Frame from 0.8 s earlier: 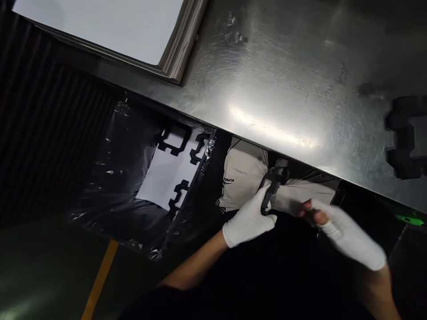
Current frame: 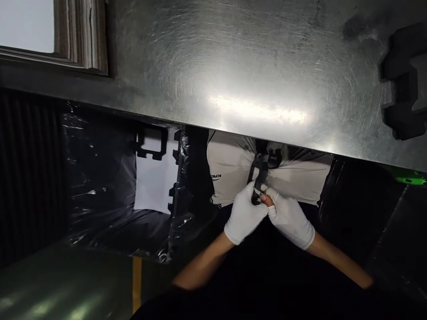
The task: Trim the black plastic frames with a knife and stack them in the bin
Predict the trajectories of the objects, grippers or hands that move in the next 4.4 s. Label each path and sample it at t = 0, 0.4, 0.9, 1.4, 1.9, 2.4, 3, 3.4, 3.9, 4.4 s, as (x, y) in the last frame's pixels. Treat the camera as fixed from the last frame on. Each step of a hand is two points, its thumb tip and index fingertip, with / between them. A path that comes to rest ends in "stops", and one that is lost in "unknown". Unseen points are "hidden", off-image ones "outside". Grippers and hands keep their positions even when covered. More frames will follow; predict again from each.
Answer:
black plastic frame: (258, 179) (257, 179) (255, 179) (256, 179) (256, 179) (255, 179) (256, 178) (249, 182) (254, 189) (236, 207)
slim trimming knife: (263, 195) (263, 193) (260, 196) (261, 196) (260, 195) (260, 195) (260, 193) (303, 180) (296, 179) (259, 206)
left hand: (265, 202)/(266, 196) (265, 201)/(263, 199) (263, 203)/(262, 197) (264, 203)/(263, 196) (262, 203)/(262, 198) (263, 203)/(261, 199) (264, 202)/(262, 197) (250, 194)/(251, 190) (231, 183)/(231, 202) (213, 181)/(232, 191)
right hand: (263, 196)/(258, 192) (262, 196)/(260, 196) (259, 198)/(257, 194) (260, 199)/(257, 195) (260, 197)/(259, 198) (260, 198)/(259, 199) (261, 196)/(261, 199) (286, 183)/(290, 180) (275, 181)/(273, 178) (244, 214)/(242, 197)

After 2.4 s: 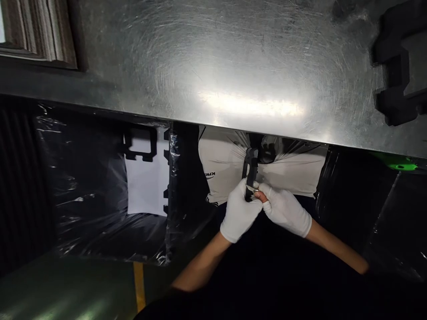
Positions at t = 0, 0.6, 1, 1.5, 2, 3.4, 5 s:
black plastic frame: (250, 174) (250, 174) (244, 178) (249, 185) (231, 204) (230, 189) (176, 197)
slim trimming knife: (256, 190) (255, 189) (298, 173) (292, 172) (253, 203) (255, 197) (331, 141)
left hand: (259, 198)/(257, 194) (260, 197)/(258, 193) (245, 190)/(246, 186) (223, 179)/(225, 199) (204, 179)/(226, 188) (251, 199)/(239, 201) (158, 185)/(194, 231)
right hand: (256, 193)/(255, 194) (257, 192)/(258, 194) (281, 176)/(285, 173) (270, 175)/(268, 173) (238, 210)/(236, 193) (255, 199)/(261, 203) (336, 135)/(323, 134)

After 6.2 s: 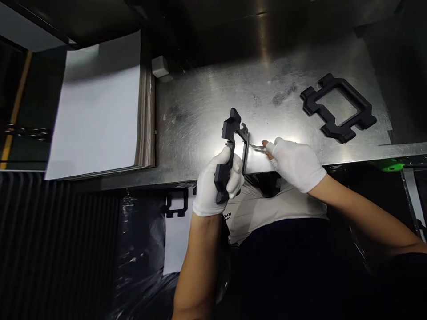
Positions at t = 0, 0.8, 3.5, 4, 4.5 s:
black plastic frame: (232, 156) (227, 185) (212, 248) stops
slim trimming knife: (266, 150) (281, 134) stops
left hand: (228, 145)/(238, 172) (192, 183)/(221, 191) (206, 241)/(206, 245) (204, 248)/(204, 249) (212, 246)/(213, 249)
right hand: (268, 154)/(268, 152) (248, 166)/(242, 175) (135, 163)/(142, 152) (140, 161)/(140, 155) (148, 149)/(138, 155)

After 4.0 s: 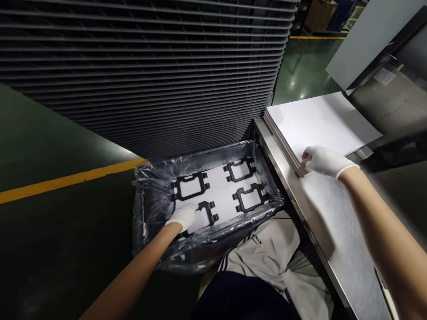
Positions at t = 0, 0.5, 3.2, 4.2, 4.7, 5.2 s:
white separator sheet: (322, 126) (320, 127) (220, 195) (216, 190) (241, 198) (241, 198)
left hand: (200, 212)/(197, 210) (203, 220)/(198, 220) (200, 189)/(195, 182) (254, 203)/(257, 193) (232, 201)/(236, 196) unknown
right hand: (304, 167)/(303, 161) (315, 170)/(302, 159) (263, 205)/(261, 209) (261, 202)/(259, 206) (314, 291)/(305, 284) outside

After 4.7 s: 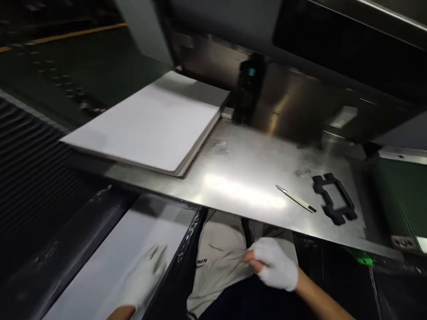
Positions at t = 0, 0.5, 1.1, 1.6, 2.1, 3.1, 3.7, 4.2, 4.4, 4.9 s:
black plastic frame: (334, 198) (340, 196) (226, 260) (262, 252) (267, 252) (264, 252) (264, 253) (266, 249) (259, 254) (249, 264)
slim trimming knife: (296, 199) (296, 199) (289, 192) (289, 261) (266, 287) (267, 278) (265, 284) (274, 276) (276, 285) (268, 301)
right hand: (251, 258)/(244, 260) (327, 206)/(332, 206) (291, 196)/(290, 194) (289, 254)/(291, 270) (263, 283)/(266, 294) (263, 279)/(266, 298) (262, 283)/(263, 295) (274, 273)/(275, 298) (279, 284)/(283, 308) (270, 300)/(275, 314)

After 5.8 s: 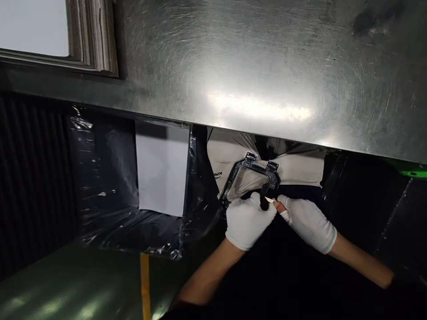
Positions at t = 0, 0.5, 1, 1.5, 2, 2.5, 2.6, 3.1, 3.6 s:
black plastic frame: (250, 183) (249, 184) (256, 160) (283, 61) (298, 63) (253, 49) (234, 51) (241, 104) (347, 183)
slim trimming knife: (274, 202) (274, 199) (306, 195) (332, 105) (300, 117) (317, 82) (320, 64) (364, 45) (364, 45)
right hand: (273, 203)/(281, 211) (275, 200)/(281, 209) (304, 195)/(305, 205) (333, 115)/(325, 103) (294, 113)/(287, 112) (318, 88)/(311, 82) (317, 80)/(311, 61) (330, 73)/(281, 90) (359, 212)/(301, 171)

